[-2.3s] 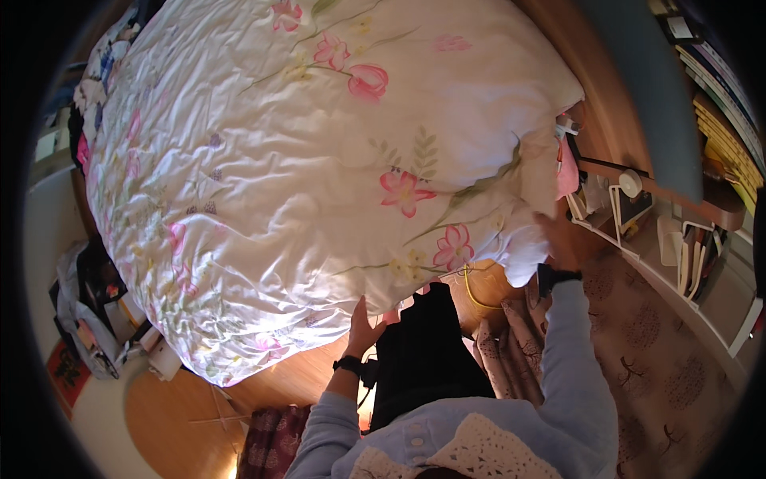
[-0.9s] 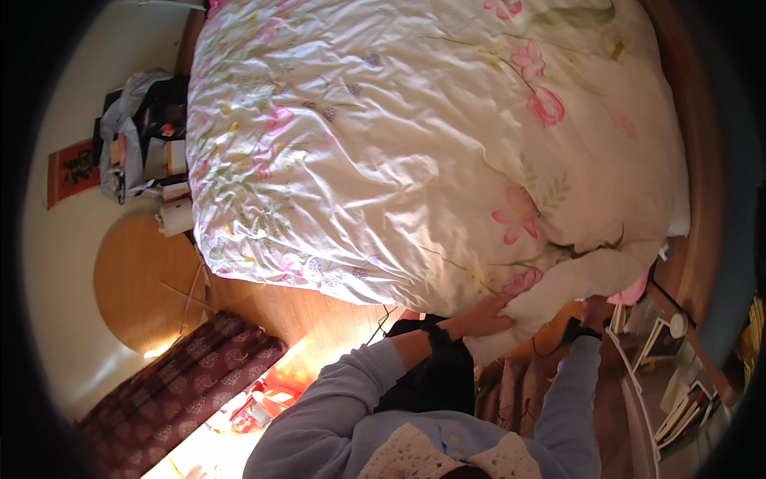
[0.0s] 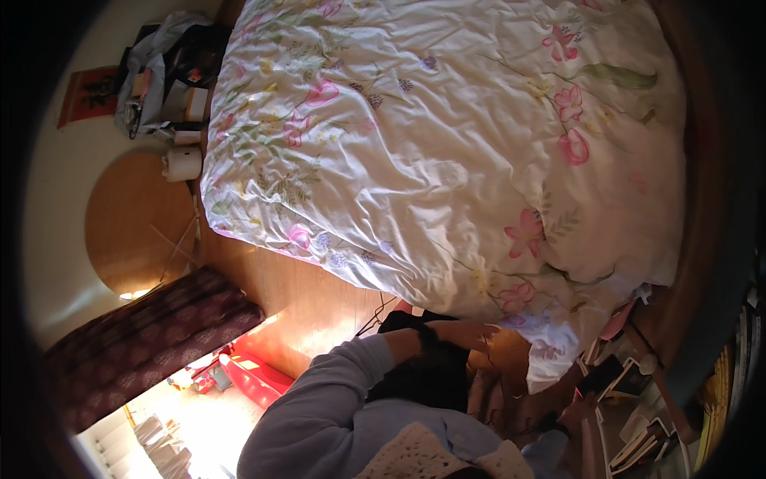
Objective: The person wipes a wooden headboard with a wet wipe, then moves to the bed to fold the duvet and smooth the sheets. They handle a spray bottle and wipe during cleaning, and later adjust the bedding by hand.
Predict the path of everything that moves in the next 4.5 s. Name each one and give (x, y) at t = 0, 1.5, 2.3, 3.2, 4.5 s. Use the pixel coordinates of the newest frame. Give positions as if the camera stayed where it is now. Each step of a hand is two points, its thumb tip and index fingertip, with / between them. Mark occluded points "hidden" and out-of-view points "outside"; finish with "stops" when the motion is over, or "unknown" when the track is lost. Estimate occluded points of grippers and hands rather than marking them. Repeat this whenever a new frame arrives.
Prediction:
white floral duvet: (437, 162) (488, 121) stops
black smartphone: (600, 376) (719, 323) (693, 363) (527, 358) (277, 254)
left hand: (487, 353)/(503, 334) (370, 286)/(373, 272) (348, 293)/(351, 280) (322, 313)/(326, 301) (229, 308)/(234, 304)
right hand: (593, 389)/(593, 383) (710, 342)/(711, 321) (670, 386)/(673, 377) (532, 373)/(525, 369) (282, 264)/(288, 267)

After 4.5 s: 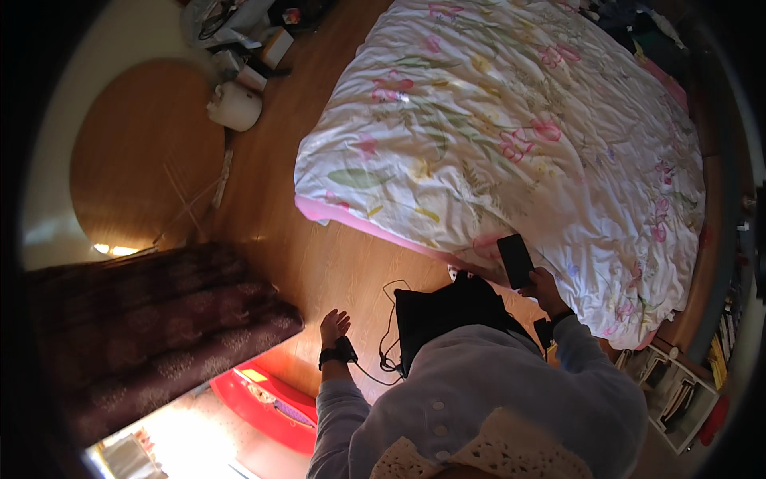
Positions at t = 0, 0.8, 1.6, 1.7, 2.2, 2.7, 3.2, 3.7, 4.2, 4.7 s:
white floral duvet: (527, 156) (458, 138) (511, 154) (511, 154) (511, 154) (511, 154) (511, 154) (475, 31) (479, 26) (482, 12)
black smartphone: (516, 260) (452, 313) (392, 261) (372, 243) (271, 161) (306, 78) (339, 41) (314, 27) (325, 17) (335, 13)
left hand: (335, 313)/(335, 308) (310, 176)/(318, 181) (259, 194)/(255, 198) (245, 190)/(240, 194) (220, 131)/(221, 132) (274, 36)/(274, 38) outside outside outside outside
right hand: (533, 271)/(528, 274) (452, 329)/(449, 329) (395, 280)/(393, 281) (374, 261)/(373, 262) (273, 174)/(274, 176) (302, 89)/(302, 92) (323, 45)/(326, 47) (302, 23)/(302, 24) (313, 12)/(313, 14) (322, 8)/(322, 10)

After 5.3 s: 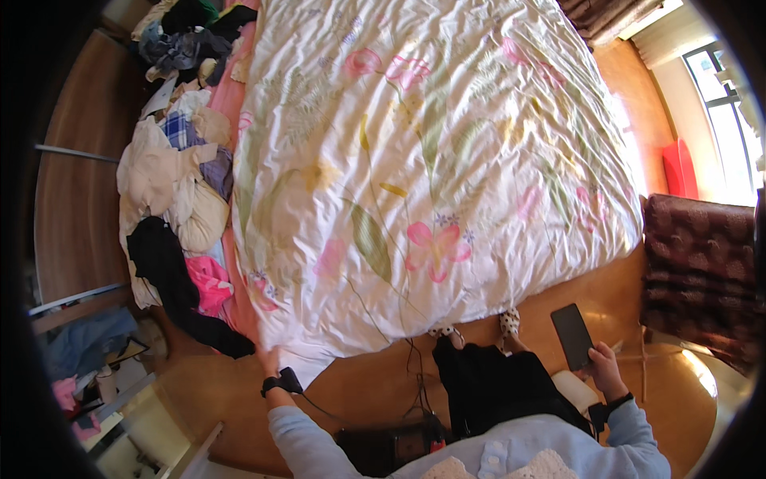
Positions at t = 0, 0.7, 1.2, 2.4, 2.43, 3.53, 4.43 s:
white floral duvet: (425, 162) (460, 206) (460, 206) (402, 147) (402, 147) (400, 136) (411, 184)
black smartphone: (573, 336) (569, 353) (562, 340) (454, 367) (451, 365) (402, 259) (402, 259)
left hand: (277, 349)/(265, 342) (394, 365)/(387, 354) (404, 406)/(395, 397) (263, 223)/(249, 227) (261, 223)/(251, 225) (325, 173)/(310, 159) (320, 187)/(307, 171)
right hand: (592, 349)/(588, 351) (586, 359)/(584, 361) (587, 337)/(582, 337) (479, 387)/(477, 386) (475, 385)/(473, 384) (418, 70)/(415, 65) (538, 382)/(562, 379)

